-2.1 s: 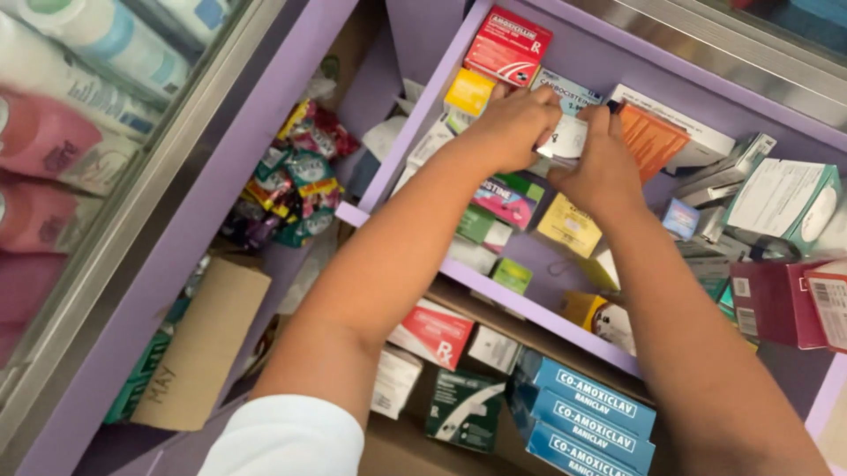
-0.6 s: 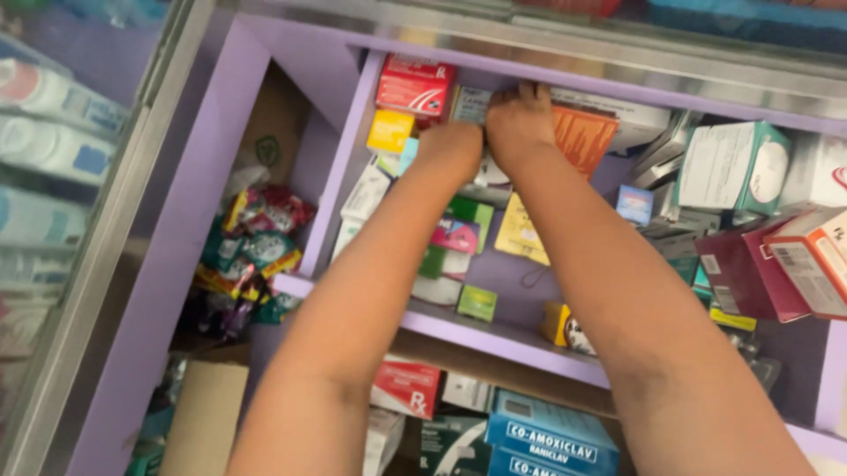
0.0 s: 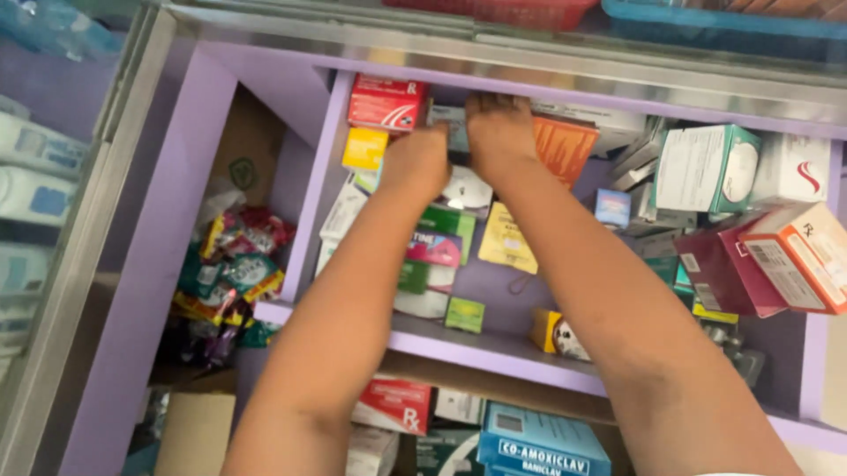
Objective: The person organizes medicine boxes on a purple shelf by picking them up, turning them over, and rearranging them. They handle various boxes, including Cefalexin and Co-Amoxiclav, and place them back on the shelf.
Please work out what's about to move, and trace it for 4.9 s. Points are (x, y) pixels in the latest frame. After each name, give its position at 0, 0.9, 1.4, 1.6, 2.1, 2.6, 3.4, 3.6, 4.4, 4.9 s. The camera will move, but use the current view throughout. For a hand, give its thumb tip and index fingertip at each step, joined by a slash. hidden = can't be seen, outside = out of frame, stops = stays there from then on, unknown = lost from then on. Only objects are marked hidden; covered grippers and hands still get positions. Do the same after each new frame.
light blue Carbocisteine box: (450, 128) (498, 128) (511, 131) (534, 119) (535, 134) (544, 144) (538, 149) (538, 150) (499, 104) (462, 119)
left hand: (439, 156)/(441, 133) (476, 155)/(483, 86) (478, 144)/(488, 94) (480, 151)/(489, 100) (494, 170)/(510, 98) (514, 182)/(524, 107) (509, 150)/(506, 108) (509, 152)/(506, 107) (483, 165)/(468, 94) (435, 153)/(439, 88)
right hand: (477, 144)/(477, 99) (511, 175)/(564, 89) (535, 157)/(580, 104) (600, 130)/(588, 102) (587, 129)/(534, 127) (549, 139)/(508, 154) (599, 126)/(552, 123) (601, 127)/(550, 124) (504, 170)/(527, 146) (486, 164)/(487, 92)

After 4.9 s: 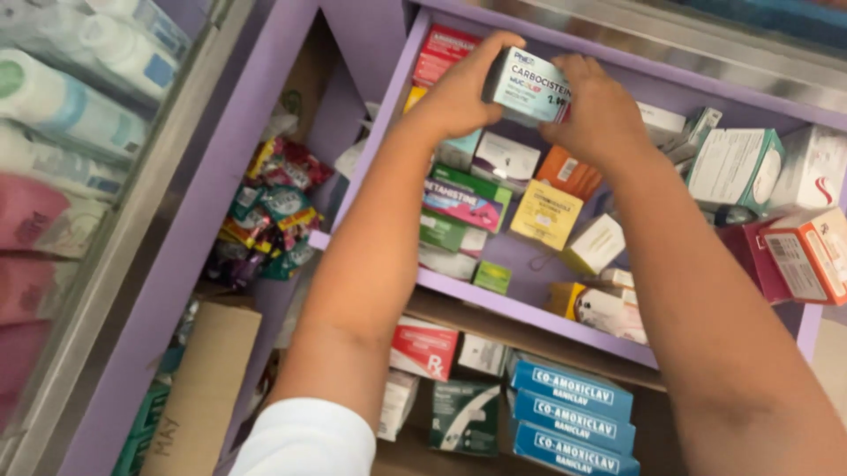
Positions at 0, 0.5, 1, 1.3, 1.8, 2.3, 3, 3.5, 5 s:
light blue Carbocisteine box: (532, 87) (518, 92) (523, 84) (518, 87) (518, 92) (514, 97) (522, 99) stops
small white and purple box: (506, 160) (506, 160) (509, 153) (512, 153) (515, 152) (516, 157) (510, 152) (515, 132) (515, 132)
orange medicine box: (569, 172) (569, 172) (569, 172) (569, 172) (569, 172) (569, 172) (569, 172) (569, 172) (598, 168)
left hand: (498, 117)/(517, 52) (486, 97)/(495, 87) (489, 105)/(494, 104) (481, 121)/(482, 117) (479, 127)/(476, 122) (486, 141)/(484, 138) (476, 144)/(486, 131) (484, 133)/(491, 108) (540, 225)/(555, 183)
right hand: (544, 135)/(560, 65) (529, 132)/(543, 76) (530, 128)/(548, 68) (531, 133)/(548, 79) (532, 135)/(529, 86) (543, 126)/(536, 105) (517, 188)/(524, 144) (518, 165)/(531, 117) (609, 180)/(623, 137)

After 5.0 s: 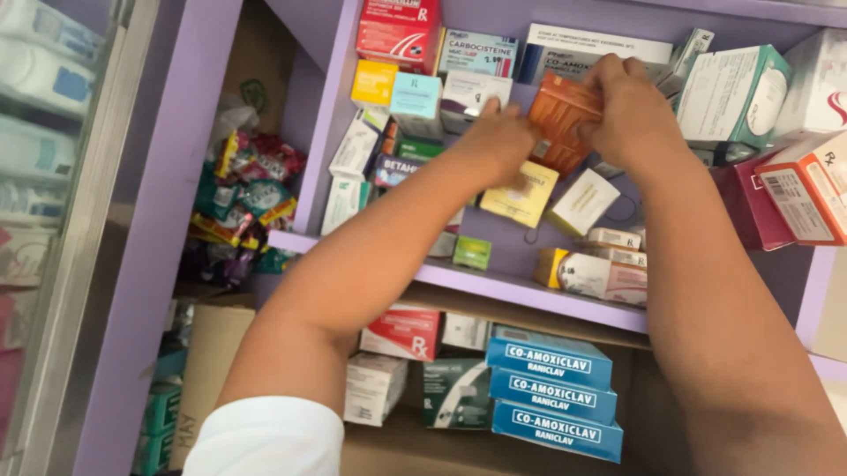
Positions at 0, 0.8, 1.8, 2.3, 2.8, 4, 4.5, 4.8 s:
orange medicine box: (562, 123) (556, 123) (557, 106) (552, 101) (512, 157) hidden hidden hidden
blue Co-Amoxiclav Raniclav box: (557, 431) (557, 431) (557, 431) (557, 431) (557, 431) (569, 449) (595, 302) (589, 166)
blue Co-Amoxiclav Raniclav box: (553, 395) (553, 395) (553, 395) (553, 395) (553, 395) (570, 378) (523, 252) (507, 164)
blue Co-Amoxiclav Raniclav box: (549, 358) (549, 358) (549, 358) (549, 358) (549, 358) (558, 327) (492, 216) (490, 147)
left hand: (518, 190)/(530, 143) (536, 121)/(551, 85) (524, 117)/(533, 77) (532, 116)/(548, 35) (480, 196)/(475, 152) (509, 464)/(463, 364) (546, 347)/(459, 196) (506, 111)/(501, 69)
right hand: (584, 132)/(595, 81) (593, 126)/(611, 53) (578, 128)/(595, 90) (573, 114)/(597, 43) (507, 194)/(507, 150) (579, 457)/(562, 352) unknown

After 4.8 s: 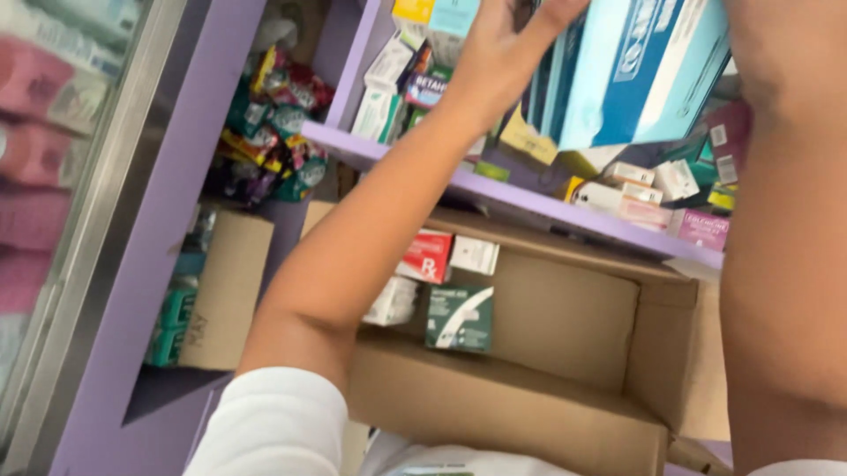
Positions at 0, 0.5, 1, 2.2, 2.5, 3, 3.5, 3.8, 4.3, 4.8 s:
blue Co-Amoxiclav Raniclav box: (648, 66) (646, 42) (643, 47) (596, 53) (592, 93) (585, 89) (569, 93) (604, 47) (651, 45) (680, 18)
blue Co-Amoxiclav Raniclav box: (566, 73) (598, 35) (593, 45) outside outside outside (570, 70) (551, 118) stops
blue Co-Amoxiclav Raniclav box: (543, 73) (562, 47) (556, 58) hidden hidden (508, 138) (523, 92) (533, 60) outside outside
left hand: (579, 5)/outside (571, 4)/outside outside outside (591, 36)/outside (585, 41)/outside (550, 8)/(529, 1) (555, 4)/outside (572, 25)/(594, 30) outside/(585, 12)

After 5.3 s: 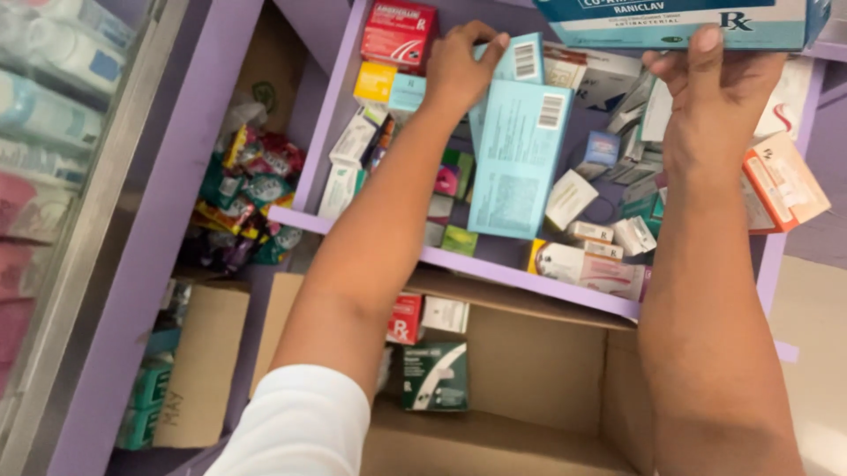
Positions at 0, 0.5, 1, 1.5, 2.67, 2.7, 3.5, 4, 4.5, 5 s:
orange medicine box: (564, 70) (564, 70) (539, 110) (546, 122) (524, 183) stops
blue Co-Amoxiclav Raniclav box: (682, 19) (683, 24) (666, 32) (643, 38) (616, 48) (617, 48) (632, 52) stops
blue Co-Amoxiclav Raniclav box: (519, 159) (557, 208) (596, 248) stops
blue Co-Amoxiclav Raniclav box: (516, 63) (530, 158) (509, 232) stops
white Co-Amoxiclav box: (609, 77) (609, 77) (609, 77) (591, 79) (567, 125) (566, 126) (519, 117) (464, 102) (445, 113) (437, 117)
left hand: (504, 33)/(490, 35) (539, 61)/(556, 92) (526, 93)/(526, 52) (543, 112)/(533, 43) (519, 114)/(538, 98) (516, 115)/(538, 96) (521, 98)/(523, 91) (481, 62)/(506, 78) (473, 68)/(522, 94) (460, 67)/(523, 98)
right hand: (708, 40)/(728, 12) (746, 57)/(764, 27) (699, 56)/(733, 22) (669, 65)/(694, 45) (626, 80)/(662, 53) (627, 77)/(663, 53) (651, 77)/(685, 50) (641, 75)/(677, 52) (638, 94)/(673, 59) (644, 100)/(678, 61)

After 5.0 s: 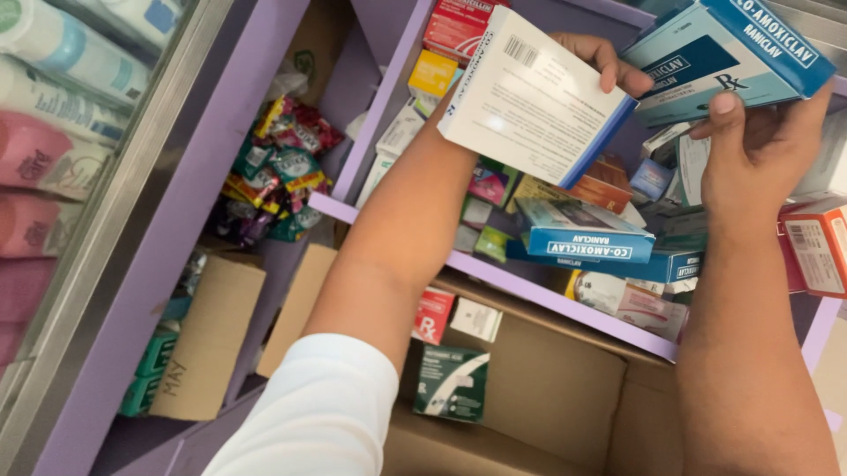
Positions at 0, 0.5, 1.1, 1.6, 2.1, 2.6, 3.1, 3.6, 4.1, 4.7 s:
blue Co-Amoxiclav Raniclav box: (725, 59) (748, 65) (725, 78) (817, 196) (801, 152) (791, 152) (756, 82) (620, 89) (639, 78) (616, 76)
white Co-Amoxiclav box: (536, 99) (577, 76) (621, 140) (632, 148) (643, 137) (636, 138) (600, 156) (584, 167) (576, 161) (576, 161)
left hand: (544, 50)/(598, 92) (585, 61)/(602, 56) (585, 123)/(598, 76) (606, 155)/(638, 106) (672, 189)/(663, 130) (662, 191)/(654, 131) (548, 193)/(592, 137) (560, 184)/(586, 146) (591, 94)/(579, 42) (575, 75)/(560, 29)
right hand: (724, 110)/(770, 73) (795, 106)/(809, 81) (753, 118)/(813, 68) outside (809, 99)/(744, 81) (800, 104)/(735, 94) outside (640, 117)/(665, 89) (662, 115)/(690, 78) (637, 128)/(669, 84)

